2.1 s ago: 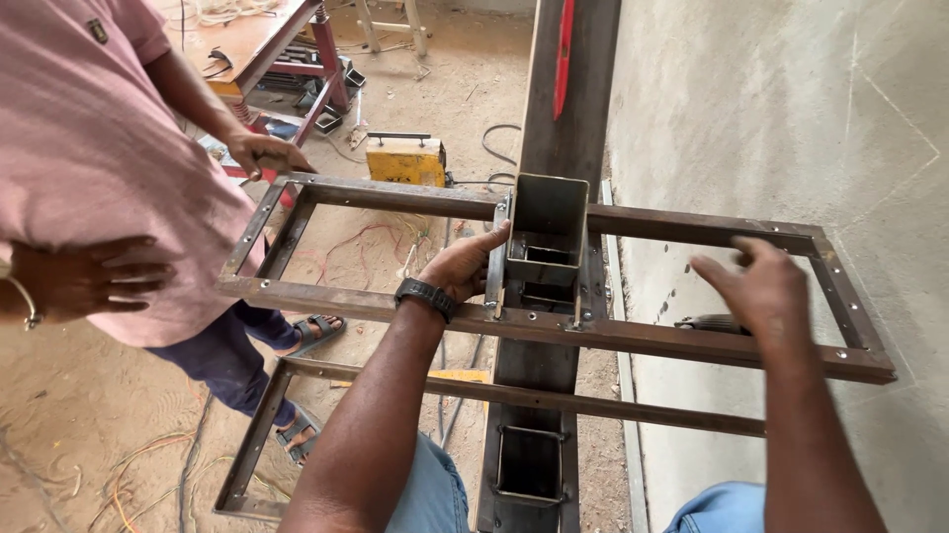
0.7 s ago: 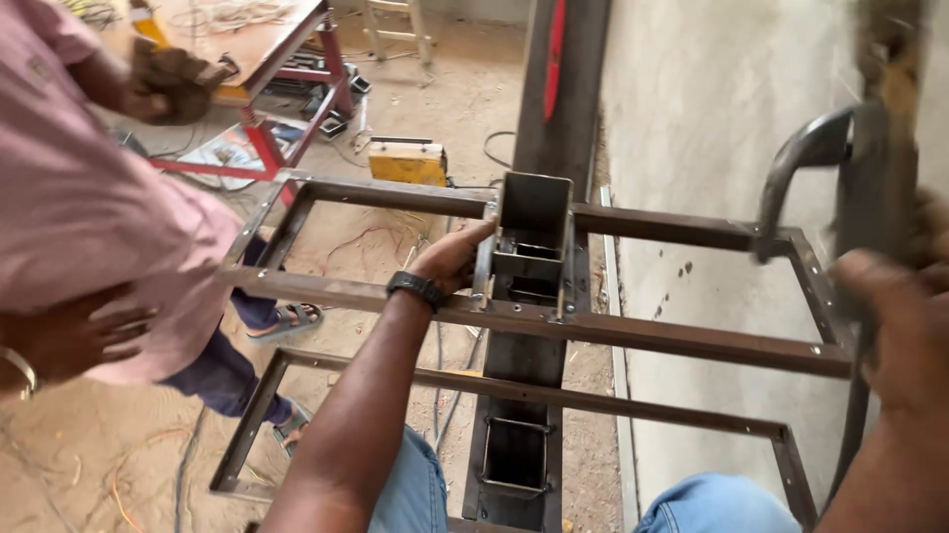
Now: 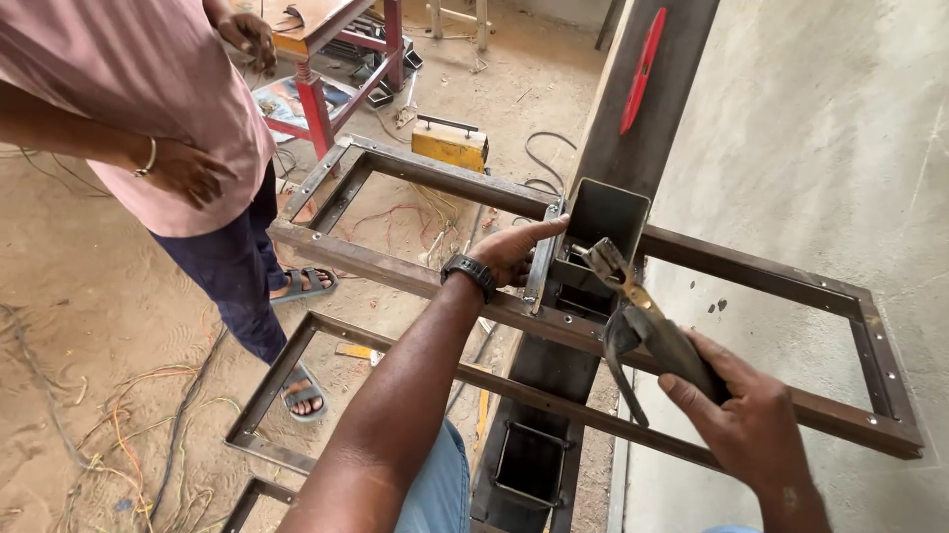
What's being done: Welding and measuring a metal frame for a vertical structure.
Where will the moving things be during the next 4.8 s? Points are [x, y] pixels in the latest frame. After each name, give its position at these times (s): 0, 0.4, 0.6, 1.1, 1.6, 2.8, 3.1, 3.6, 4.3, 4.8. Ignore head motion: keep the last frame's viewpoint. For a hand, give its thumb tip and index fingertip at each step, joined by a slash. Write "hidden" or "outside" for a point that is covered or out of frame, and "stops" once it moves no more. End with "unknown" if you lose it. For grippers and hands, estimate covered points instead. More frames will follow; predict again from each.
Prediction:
black welding electrode holder: [652, 329] [635, 339] [633, 338] [631, 333] [631, 332] [631, 339] [626, 339] [660, 314] [627, 354] [625, 346]
right hand: [667, 381]/[689, 341] [648, 383]/[666, 340] [645, 381]/[665, 339] [642, 376]/[665, 338] [647, 377]/[667, 336] [643, 380]/[662, 334] [638, 382]/[658, 337] [672, 369]/[697, 322] [643, 390]/[668, 354] [637, 391]/[652, 336]

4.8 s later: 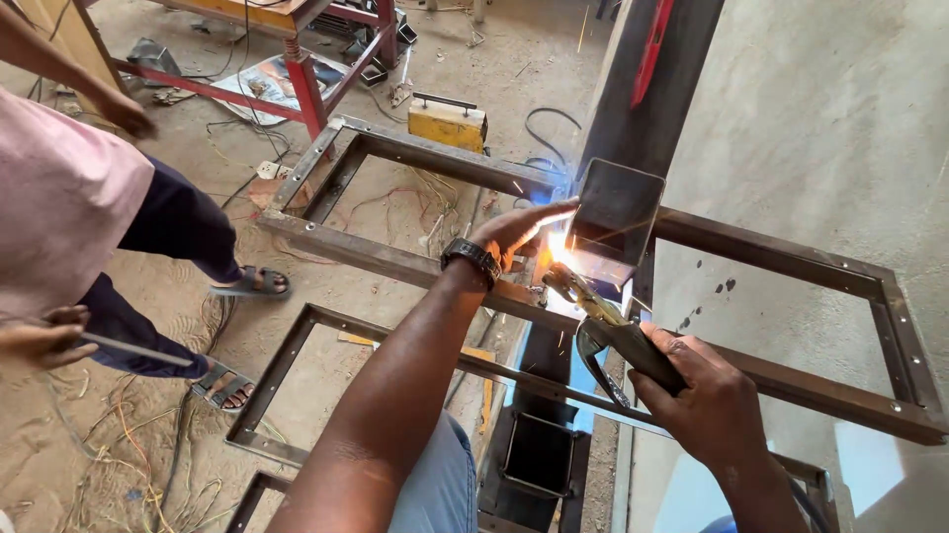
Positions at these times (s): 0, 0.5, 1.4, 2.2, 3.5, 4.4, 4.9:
rectangular steel frame with square tube bracket: [601, 264] [601, 264] [601, 264] [601, 264] [601, 264] [601, 264] [576, 264]
black welding electrode holder: [620, 332] [901, 312] [872, 355] [782, 455] [789, 473] stops
red spirit level: [651, 47] [651, 47] [651, 47] [651, 47] [651, 47] [827, 264] [770, 269]
left hand: [571, 209]/[559, 213] [567, 208]/[559, 218] [552, 202]/[550, 223] [527, 185]/[513, 203] [491, 179]/[465, 182] [503, 321]/[480, 285] [466, 305]/[455, 274]
right hand: [632, 377]/[647, 321] [876, 375]/[885, 382] [881, 398]/[892, 386] [788, 475]/[776, 473] [677, 144]/[678, 136] [749, 306]/[757, 294] [717, 295]/[734, 305]

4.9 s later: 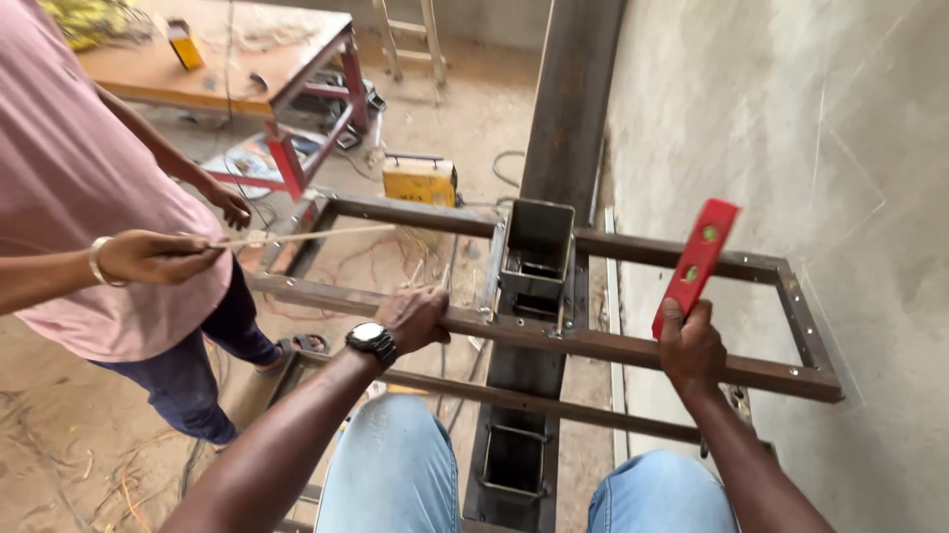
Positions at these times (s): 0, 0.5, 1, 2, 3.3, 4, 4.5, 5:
rectangular steel frame with square tube bracket: [532, 283] [549, 229] [547, 243] [545, 235] [555, 191] stops
red spirit level: [695, 269] [750, 125] [736, 122] [672, 270] [703, 182] [705, 188] [708, 180] [699, 183]
left hand: [450, 337]/[436, 310] [473, 196]/[449, 201] [486, 188]/[467, 185] [444, 300]/[423, 271] [460, 235]/[450, 224] [463, 239]/[454, 229] [461, 233]/[448, 224] [459, 231]/[447, 222]
right hand: [667, 301]/[686, 309] [726, 170]/[752, 178] [717, 162]/[737, 176] [659, 303]/[678, 313] [700, 219]/[711, 233] [705, 219]/[715, 233] [702, 213]/[712, 225] [696, 217]/[706, 231]

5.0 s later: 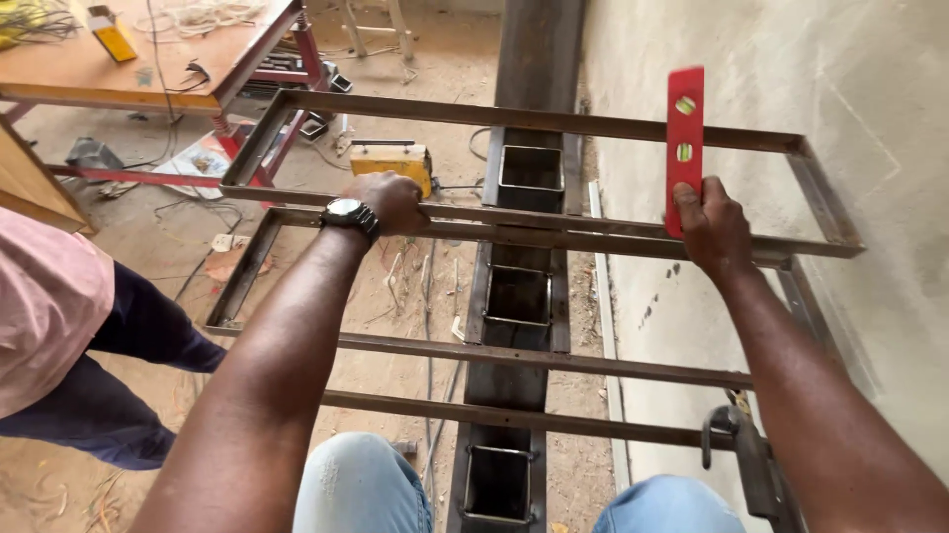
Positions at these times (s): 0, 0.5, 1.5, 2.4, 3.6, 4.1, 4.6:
black welding electrode holder: [750, 449] [750, 449] [718, 403] hidden [817, 474] [805, 468] [787, 468]
red spirit level: [684, 151] [580, 298] [568, 288] stops
thin welding rod: hidden hidden hidden [252, 299] [587, 362] [595, 362] [573, 353]
left hand: [426, 219]/[414, 209] [432, 209]/[428, 169] [225, 254]/[219, 254] [116, 303]/[104, 259] [582, 370]/[567, 354] [584, 370]/[570, 357] [580, 364]/[569, 346]
right hand: [680, 188]/[690, 200] [594, 319]/[606, 323] [670, 412]/[753, 417] unknown

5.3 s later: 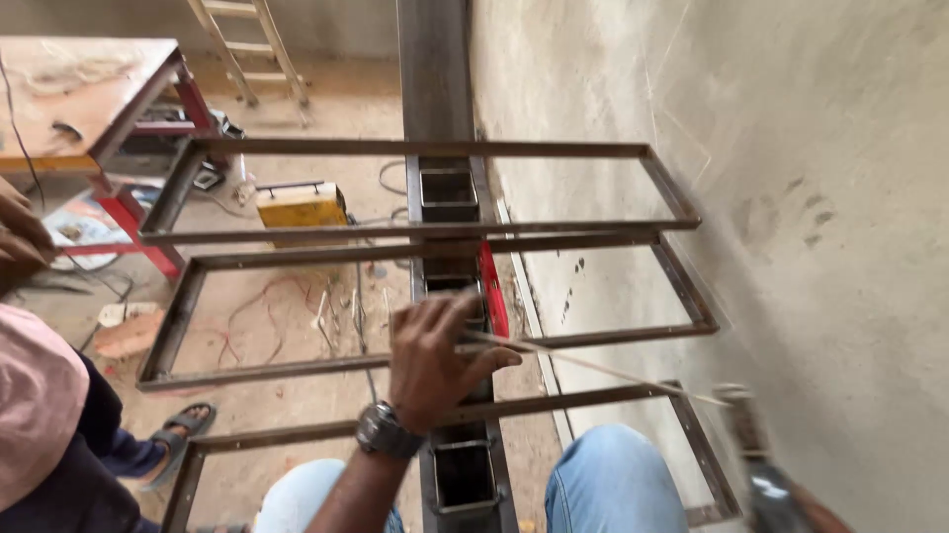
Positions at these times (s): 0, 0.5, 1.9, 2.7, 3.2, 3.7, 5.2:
black welding electrode holder: [827, 517] outside [666, 443] [650, 436] [697, 455] [730, 468] [601, 393]
thin welding rod: [668, 424] [767, 465] [472, 364] [463, 337] [571, 372] [638, 394] [557, 363]
left hand: [510, 349]/[474, 306] [397, 303]/[365, 283] [597, 379]/[580, 373] [579, 369]/[561, 363] [411, 282]/[366, 246] [307, 259]/[276, 248] [334, 252]/[310, 235]

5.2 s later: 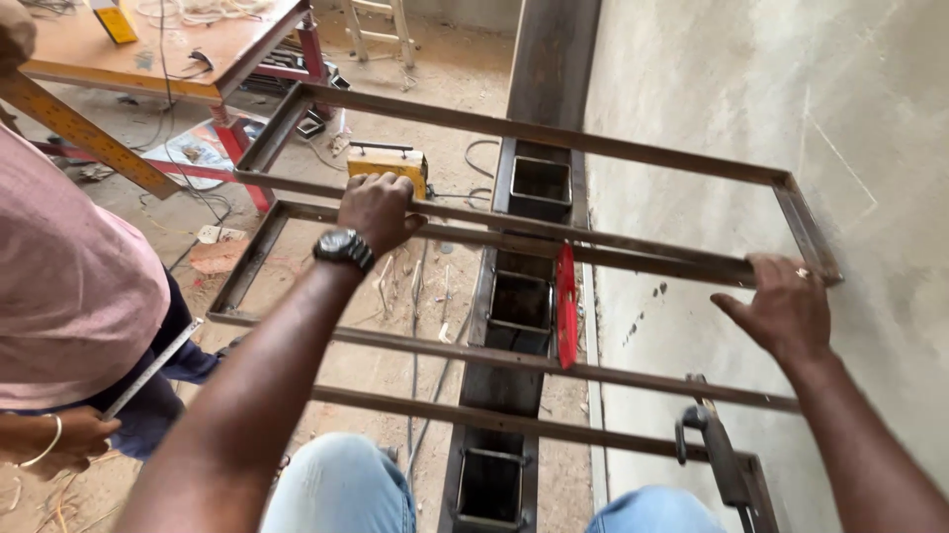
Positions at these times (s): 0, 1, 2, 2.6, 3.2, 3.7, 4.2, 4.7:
rectangular steel frame with square tube bracket: [540, 179] [539, 102] [540, 104] [541, 101] [549, 123] stops
red spirit level: [566, 305] [566, 305] [566, 305] [564, 315] [630, 121] [620, 124] [622, 124] [627, 130]
left hand: [422, 222]/[401, 201] [398, 125]/[376, 139] [391, 122]/[375, 130] [397, 137]/[375, 138] [397, 141]/[379, 138] [392, 144]/[379, 142] [401, 148]/[380, 147] [404, 146]/[386, 142]
right hand: [712, 300]/[764, 253] [743, 165]/[770, 178] [712, 191]/[760, 149] [561, 353]/[590, 301] [629, 146]/[648, 103] [616, 144]/[638, 105] [615, 146]/[639, 104] [667, 115]/[719, 93]

